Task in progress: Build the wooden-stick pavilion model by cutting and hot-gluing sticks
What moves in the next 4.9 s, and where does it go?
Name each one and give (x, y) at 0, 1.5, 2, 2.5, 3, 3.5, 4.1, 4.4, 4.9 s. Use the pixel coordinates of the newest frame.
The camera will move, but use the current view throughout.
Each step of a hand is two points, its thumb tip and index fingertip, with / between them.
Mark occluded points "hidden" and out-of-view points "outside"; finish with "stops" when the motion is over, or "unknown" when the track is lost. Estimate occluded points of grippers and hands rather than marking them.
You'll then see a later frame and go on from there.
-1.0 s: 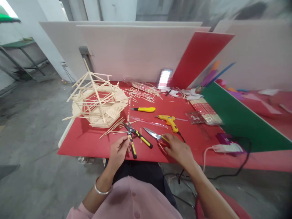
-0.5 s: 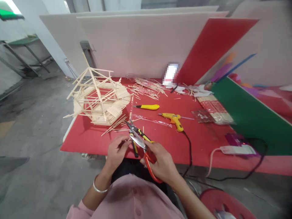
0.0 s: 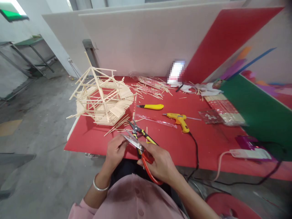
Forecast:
scissors with red and yellow handles: (142, 151) (145, 152) (144, 151) (144, 151) (144, 150) (145, 150) (148, 150) (147, 151) (150, 150)
short wooden stick: (125, 140) (128, 140) (126, 140) (127, 140) (127, 140) (127, 140) (131, 138) (128, 140) (132, 139)
left hand: (127, 140)/(132, 141) (128, 140)/(132, 141) (127, 139)/(132, 142) (128, 139)/(133, 140) (128, 139)/(133, 140) (127, 139)/(132, 140) (130, 138)/(133, 143) (130, 140)/(132, 147) (132, 139)/(135, 144)
right hand: (139, 159)/(138, 142) (140, 158)/(140, 144) (139, 159)/(140, 140) (139, 158)/(140, 141) (139, 154)/(140, 140) (141, 155)/(141, 140) (142, 155)/(143, 141) (143, 156)/(143, 141) (145, 155)/(145, 142)

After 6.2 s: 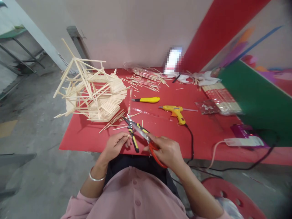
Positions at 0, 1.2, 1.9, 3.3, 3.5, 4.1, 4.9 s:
scissors with red and yellow handles: (149, 142) (147, 125) stops
yellow hot glue gun: (175, 112) (204, 111) (135, 102) (114, 102) (114, 101) (119, 105) (136, 102)
short wooden stick: (128, 136) (116, 128) (109, 118) stops
left hand: (127, 136)/(131, 139) (121, 131)/(117, 127) (105, 113)/(108, 118) (105, 113)/(107, 118) (105, 112)/(107, 117) (105, 114)/(105, 118) (107, 111)/(108, 116)
right hand: (146, 145)/(147, 134) (193, 122)/(197, 121) (129, 116)/(142, 114) (120, 107)/(125, 106) (120, 107)/(125, 106) (127, 111)/(130, 108) (135, 110)/(146, 114)

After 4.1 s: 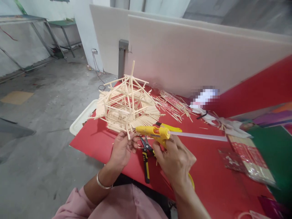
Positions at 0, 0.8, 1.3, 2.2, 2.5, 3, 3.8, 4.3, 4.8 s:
yellow hot glue gun: (156, 133) (175, 138) (181, 142) (205, 157) (212, 161) (200, 153) stops
short wooden stick: (136, 137) (136, 137) (135, 136) (134, 131) stops
left hand: (135, 133)/(130, 134) (137, 131)/(133, 134) (138, 130)/(135, 135) (137, 130)/(135, 136) (139, 130)/(135, 138) stops
right hand: (158, 140)/(162, 137) (166, 141)/(178, 151) (171, 145)/(182, 154) unknown

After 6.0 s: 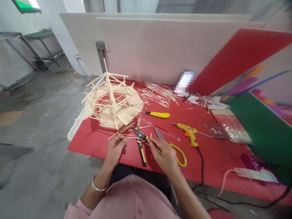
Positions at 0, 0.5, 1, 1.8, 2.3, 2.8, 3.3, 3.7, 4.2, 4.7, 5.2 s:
scissors with red and yellow handles: (174, 150) (174, 150) (174, 150) (174, 150) (174, 150) (174, 150) (174, 150) (168, 145) (178, 161) (164, 166) (160, 162)
long wooden stick: (146, 127) (146, 127) (147, 132) (129, 135) (126, 130) (126, 129) (130, 138) (139, 141) (141, 148) (145, 159) (146, 157)
left hand: (127, 138)/(126, 141) (125, 143)/(127, 143) (126, 145)/(128, 146) (128, 133)/(127, 137) (125, 126)/(123, 132) (124, 125)/(123, 131) (129, 135)/(130, 138) (140, 142)/(142, 140) (143, 150)/(143, 146) (145, 154)/(147, 154) (147, 151)/(150, 156)
right hand: (151, 142)/(147, 138) (148, 139)/(146, 137) (154, 133)/(154, 134) (138, 149)/(134, 145) (134, 140)/(130, 135) (132, 138)/(129, 134) (138, 149)/(135, 147) (173, 156)/(171, 147) (177, 170)/(179, 154) (157, 171)/(158, 152) (156, 170)/(156, 152)

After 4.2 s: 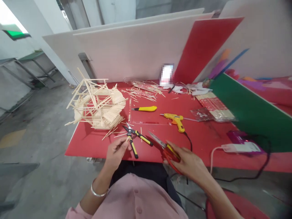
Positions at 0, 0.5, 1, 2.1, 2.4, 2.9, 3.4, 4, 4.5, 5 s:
scissors with red and yellow handles: (166, 148) (149, 153) (146, 152) (159, 135) (168, 142) stops
long wooden stick: (127, 141) (132, 150) (132, 147) (123, 147) (121, 142) (115, 128) (112, 125) (111, 124) (109, 122) (108, 121)
left hand: (128, 142)/(130, 139) (131, 145)/(133, 146) (133, 143)/(135, 146) (123, 134)/(123, 131) (114, 132)/(115, 133) (111, 127)/(113, 130) (108, 121)/(109, 127) stops
right hand: (167, 157)/(167, 142) (144, 159)/(144, 143) (143, 158)/(142, 142) (154, 147)/(154, 141) (129, 156)/(127, 157) (126, 140)/(123, 138) (119, 133)/(118, 134) (117, 129)/(117, 131) (115, 126)/(117, 130) (114, 126)/(118, 131)

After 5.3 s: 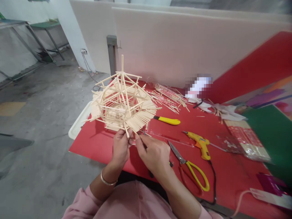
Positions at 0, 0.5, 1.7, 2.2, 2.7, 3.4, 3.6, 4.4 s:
black and yellow cutting pliers: (144, 134) (144, 134) (144, 134) (144, 134) (147, 146) (161, 174) (161, 170) (158, 168)
long wooden stick: (133, 130) (133, 130) (155, 161) (164, 162) (143, 143) (149, 138) (152, 139) (165, 150)
left hand: (133, 128)/(130, 134) (133, 129)/(130, 134) (156, 161)/(157, 159) (158, 161)/(158, 163) (139, 147)/(139, 148) (143, 144)/(142, 146) (146, 147)/(145, 147) (153, 154)/(154, 160)
right hand: (138, 137)/(140, 144) (138, 136)/(141, 143) (160, 161)/(167, 170) (180, 163)/(172, 160) (148, 164)/(156, 145) (171, 202)/(155, 179) (170, 196)/(155, 167) (168, 189)/(160, 159)

